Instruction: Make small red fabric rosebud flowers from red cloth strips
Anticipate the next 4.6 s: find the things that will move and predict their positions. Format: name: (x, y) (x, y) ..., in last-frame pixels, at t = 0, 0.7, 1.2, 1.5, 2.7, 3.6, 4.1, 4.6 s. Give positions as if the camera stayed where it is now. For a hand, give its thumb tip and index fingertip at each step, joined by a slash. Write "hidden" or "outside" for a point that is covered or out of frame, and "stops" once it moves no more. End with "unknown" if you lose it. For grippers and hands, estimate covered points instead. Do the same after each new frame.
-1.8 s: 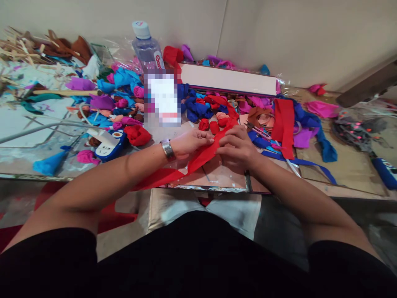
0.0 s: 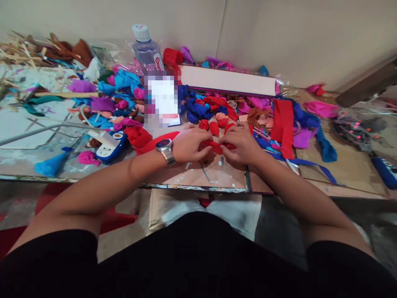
red cloth strip: (212, 147) (212, 151) (211, 151) (211, 151) (212, 150) (214, 149) (213, 151) (212, 156)
left hand: (209, 148)/(212, 144) (211, 146)/(210, 148) (212, 147)/(212, 150) (209, 146)/(210, 150) (213, 143)/(213, 145) (213, 144)/(213, 145) (211, 146)/(206, 151) (213, 150)/(205, 156)

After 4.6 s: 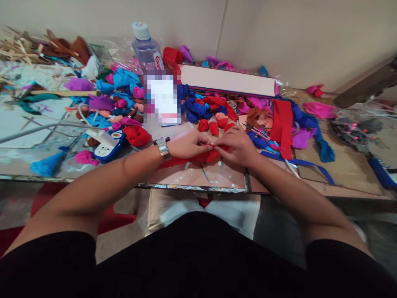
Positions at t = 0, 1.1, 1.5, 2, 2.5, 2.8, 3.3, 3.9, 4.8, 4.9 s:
left hand: (213, 150)/(204, 156) (212, 146)/(210, 148) (211, 145)/(209, 148) (209, 146)/(209, 148) (212, 148)/(203, 152) (215, 150)/(202, 155) (213, 148)/(203, 153) (214, 147)/(208, 152) stops

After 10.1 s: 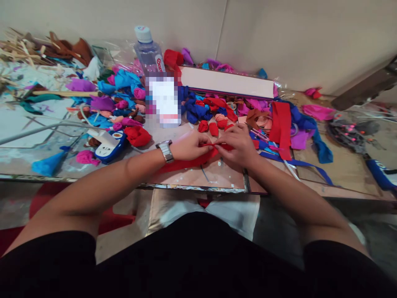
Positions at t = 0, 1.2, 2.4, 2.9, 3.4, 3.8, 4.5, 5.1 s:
red cloth strip: (208, 156) (211, 153) (211, 152) (212, 151) (213, 148) (213, 151) (211, 154) (210, 155)
left hand: (213, 148)/(207, 154) (211, 147)/(210, 151) (211, 147)/(211, 147) (207, 146)/(209, 144) (201, 143)/(206, 140) (208, 146)/(207, 146) (211, 148)/(207, 154) (210, 149)/(206, 154)

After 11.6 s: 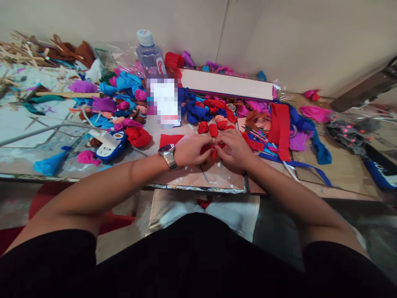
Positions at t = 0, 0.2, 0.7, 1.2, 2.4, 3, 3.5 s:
red cloth strip: (213, 153) (213, 153) (212, 151) (214, 154) (213, 143) (213, 143) (214, 147)
left hand: (211, 151)/(209, 151) (210, 151)/(209, 151) (212, 148)/(210, 149) (213, 150)/(210, 152) (200, 137)/(203, 136) (200, 138)/(201, 139) (208, 143)/(207, 144)
right hand: (215, 148)/(216, 148) (215, 148)/(215, 148) (215, 148)/(214, 147) (216, 150)/(216, 149) (227, 139)/(227, 140) (226, 139)/(227, 140) (222, 142)/(223, 143)

